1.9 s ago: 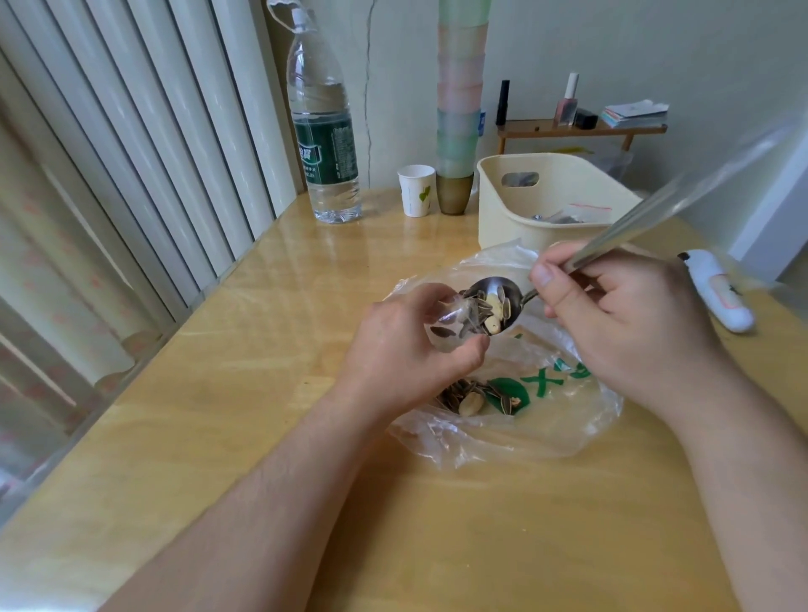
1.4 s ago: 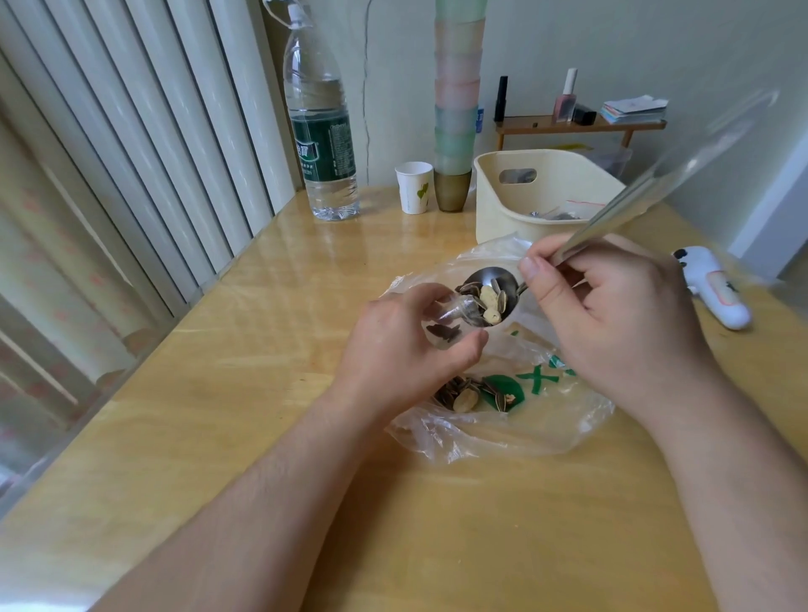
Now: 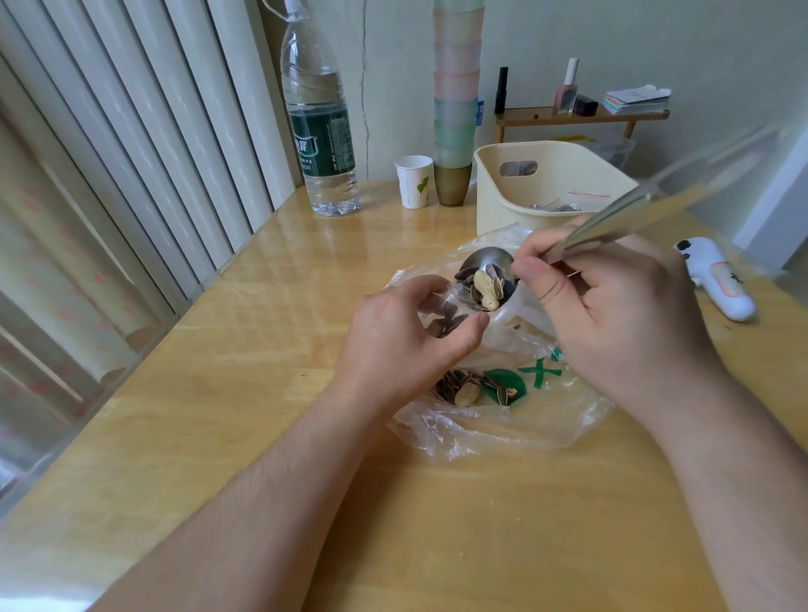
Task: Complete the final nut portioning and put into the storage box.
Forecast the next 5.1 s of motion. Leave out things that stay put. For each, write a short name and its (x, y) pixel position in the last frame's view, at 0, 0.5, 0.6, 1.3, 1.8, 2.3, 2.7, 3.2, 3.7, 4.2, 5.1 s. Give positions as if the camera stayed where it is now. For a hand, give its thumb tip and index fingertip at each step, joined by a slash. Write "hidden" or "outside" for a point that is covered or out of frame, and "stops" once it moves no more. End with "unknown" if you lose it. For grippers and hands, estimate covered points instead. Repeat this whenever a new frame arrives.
long-handled metal spoon: (566, 247) (564, 252) (557, 262) (558, 253) (597, 232) (541, 265) (527, 269) (582, 254) (623, 229) (559, 270) (601, 242)
small clear zip bag with red seal: (443, 322) (441, 318) (440, 318) (448, 332) (434, 317) (425, 355) (437, 344) (421, 337) (431, 332) (447, 323) (410, 318)
left hand: (482, 308)/(444, 277) (478, 305)/(442, 273) (479, 305)/(443, 273) (496, 337)/(462, 299) (457, 296)/(436, 279) (449, 328)/(436, 341) (453, 312)/(453, 319) (442, 304)/(435, 310) (468, 331)/(445, 307) (484, 331)/(446, 298) (424, 278)/(403, 268)
right hand: (535, 250)/(531, 266) (525, 254)/(524, 266) (524, 256)/(523, 269) (527, 258)/(523, 273) (566, 238)/(558, 258) (531, 292)/(572, 328) (500, 295)/(502, 319) (546, 264)/(534, 293) (590, 222)/(575, 253) (522, 264)/(517, 286) (563, 240)/(545, 259)

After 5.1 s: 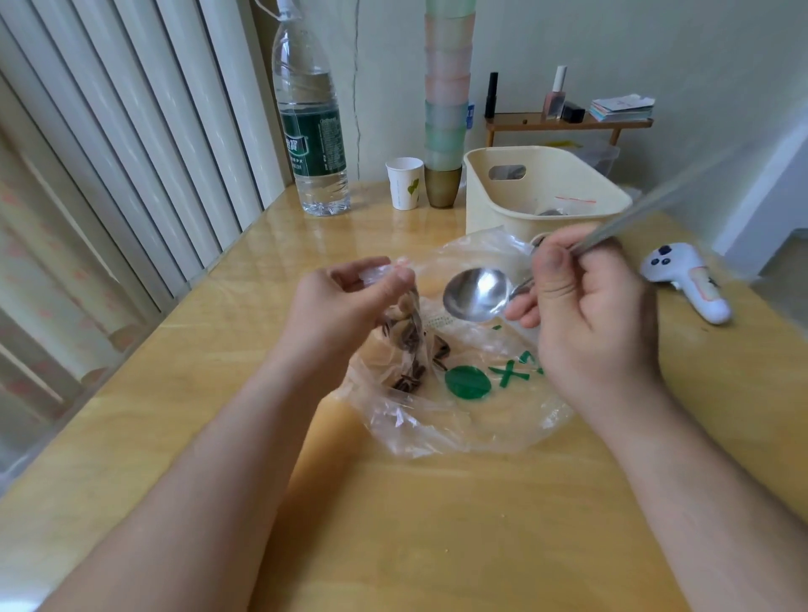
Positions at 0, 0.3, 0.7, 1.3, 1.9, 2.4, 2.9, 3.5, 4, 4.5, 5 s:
long-handled metal spoon: (583, 245) (508, 259) (500, 262) (513, 269) (511, 269) (514, 272) (504, 275) (559, 249) (498, 280) (493, 286) (509, 281)
small clear zip bag with red seal: (399, 318) (387, 324) (398, 342) hidden hidden (363, 376) (370, 381) (349, 393) (324, 413) (357, 388) (336, 397)
large clear plastic bag with green print: (461, 353) (461, 353) (461, 353) (454, 346) (457, 345) (451, 344) (463, 352) (455, 354) (436, 362) (439, 354) (434, 340)
left hand: (413, 278)/(392, 268) (402, 280)/(378, 263) (414, 317)/(406, 279) (416, 313)/(392, 325) (405, 304)/(395, 327) (397, 303)/(403, 296) (421, 292)/(414, 329) (422, 309)/(397, 312) (409, 360)/(371, 352) (384, 321)/(391, 303) (407, 340)/(417, 308)
right hand: (548, 243)/(530, 261) (486, 285)/(490, 314) (476, 288)/(483, 314) (484, 286)/(481, 306) (476, 289)/(475, 305) (481, 282)/(479, 303) (468, 293)/(465, 309) (529, 249)/(518, 274) (471, 295)/(476, 329) (461, 302)/(464, 328) (483, 293)/(481, 319)

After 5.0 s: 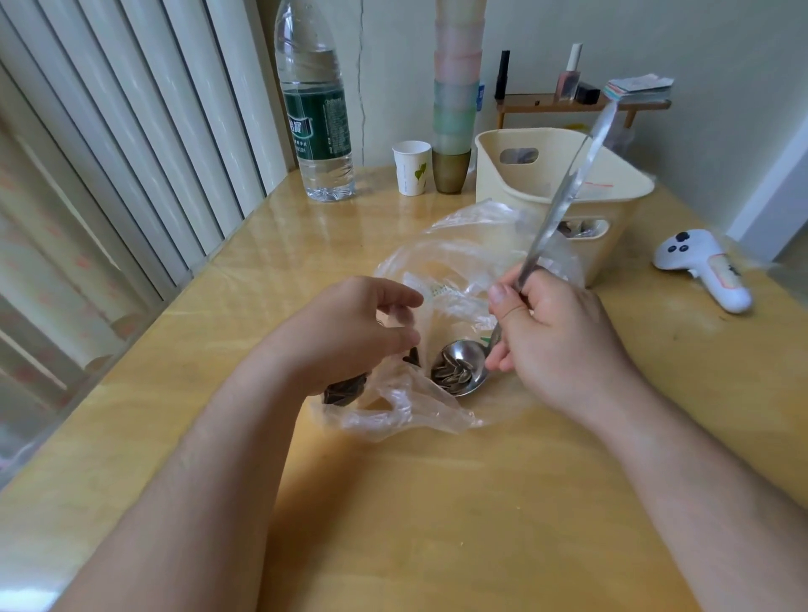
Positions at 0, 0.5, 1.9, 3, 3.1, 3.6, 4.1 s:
long-handled metal spoon: (526, 268) (524, 270) (528, 265) (513, 266) (511, 264) (542, 269) (526, 302)
small clear zip bag with red seal: (346, 386) (335, 400) (319, 409) hidden hidden (328, 372) (394, 330)
large clear plastic bag with green print: (448, 328) (440, 327) (413, 316) (401, 315) (400, 316) (400, 323) (400, 323)
left hand: (418, 329)/(428, 295) (395, 381)/(423, 268) (407, 375)/(403, 360) (378, 366)/(373, 375) (372, 351)/(377, 364) (410, 252)/(403, 260) (390, 308)/(416, 262)
right hand: (499, 280)/(497, 307) (490, 284)/(486, 308) (494, 281)/(491, 307) (482, 287)/(482, 315) (481, 288)/(481, 314) (505, 276)/(492, 294) (492, 299)/(498, 341)

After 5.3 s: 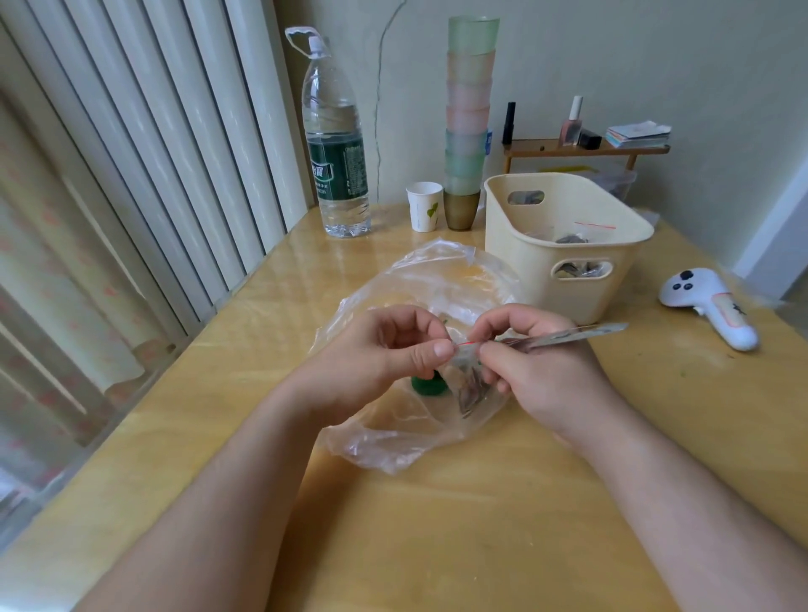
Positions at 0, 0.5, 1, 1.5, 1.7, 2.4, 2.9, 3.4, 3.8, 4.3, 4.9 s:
long-handled metal spoon: (524, 343) (530, 348) (513, 362) (515, 355) (520, 342) (517, 320) (600, 264) (599, 253) (559, 263) (527, 298) (534, 297)
small clear zip bag with red seal: (466, 379) (452, 375) (442, 370) (449, 371) (445, 374) (379, 318) (405, 342) (447, 354) (450, 349) (452, 350) (448, 345)
left hand: (451, 354)/(445, 344) (452, 359)/(438, 355) (446, 328)/(452, 351) (450, 330)/(479, 347) (454, 345)/(481, 372) (373, 293)/(380, 286) (421, 347)/(402, 313) (468, 356)/(435, 309) (479, 339)/(437, 299) (476, 336)/(433, 301) (472, 330)/(433, 297)
right hand: (481, 350)/(469, 343) (495, 356)/(477, 352) (466, 373)/(457, 368) (478, 377)/(455, 340) (489, 369)/(473, 320) (490, 313)/(486, 325) (575, 252)/(555, 279) (607, 219)/(587, 239) (528, 261)/(524, 281) (492, 294)/(495, 300) (501, 291)/(504, 289)

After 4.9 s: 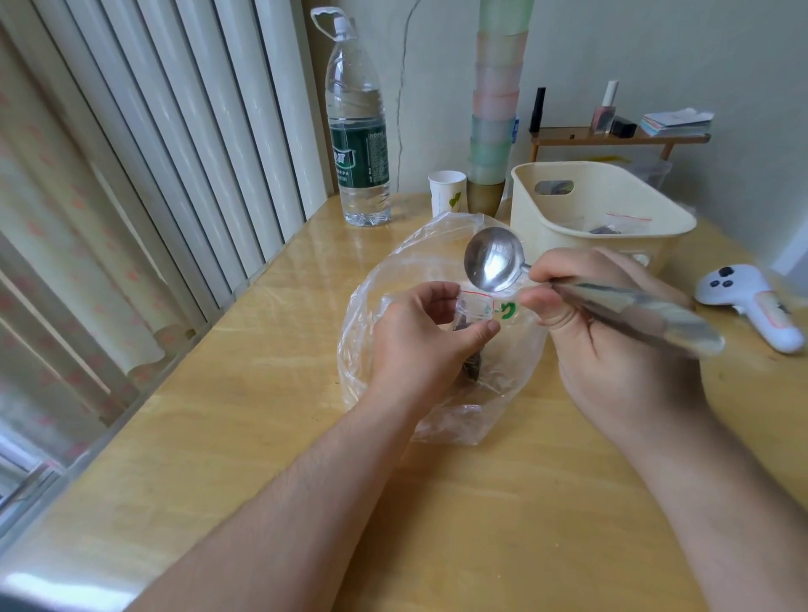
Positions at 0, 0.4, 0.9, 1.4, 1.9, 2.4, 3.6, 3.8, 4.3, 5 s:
long-handled metal spoon: (571, 289) (539, 318) (515, 396) (522, 406) stops
small clear zip bag with red seal: (472, 337) (444, 311) (441, 313) (491, 324) (519, 335) (507, 333) (501, 328) (487, 329) (493, 330) (500, 340)
left hand: (497, 323)/(457, 287) (460, 300)/(428, 270) (454, 300)/(433, 272) (512, 323)/(485, 286) (545, 344)/(521, 299) (514, 309)/(518, 291) (474, 295)/(483, 300) (464, 293)/(476, 296) (460, 298)/(477, 306) (492, 305)/(489, 305)
right hand: (537, 281)/(537, 279) (517, 312)/(502, 297) (521, 387)/(478, 361) (632, 333)/(617, 321) (610, 310)/(604, 315) (548, 293)/(529, 274) (515, 316)/(525, 287) (515, 314)/(519, 301) (522, 302)/(525, 306) (517, 310)/(522, 309)

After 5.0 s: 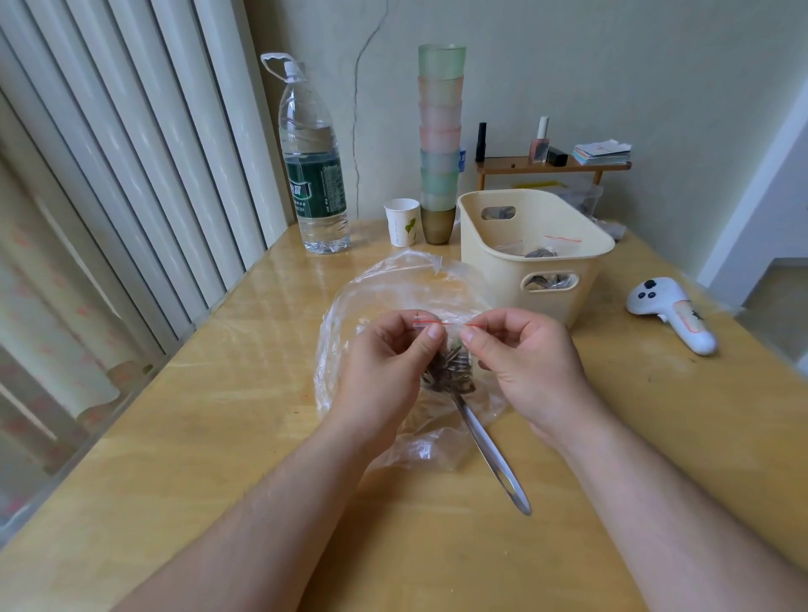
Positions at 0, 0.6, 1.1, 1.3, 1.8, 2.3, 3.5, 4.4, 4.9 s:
small clear zip bag with red seal: (448, 360) (447, 360) (450, 361) (462, 356) (451, 362) (453, 364) (444, 363) (468, 331) (556, 218)
left hand: (438, 327)/(437, 327) (432, 329)/(439, 336) (435, 333)/(445, 338) (436, 328)/(441, 330) (437, 332)/(444, 338) (444, 332)/(446, 333) (436, 334)/(433, 340) (481, 353)/(469, 320) (516, 245)/(533, 232)
right hand: (461, 331)/(465, 330) (453, 334)/(456, 332) (451, 333)/(454, 333) (460, 330)/(461, 329) (449, 333)/(453, 332) (450, 333)/(453, 339) (447, 340)/(467, 341) (488, 310)/(479, 306) (550, 178)/(554, 185)

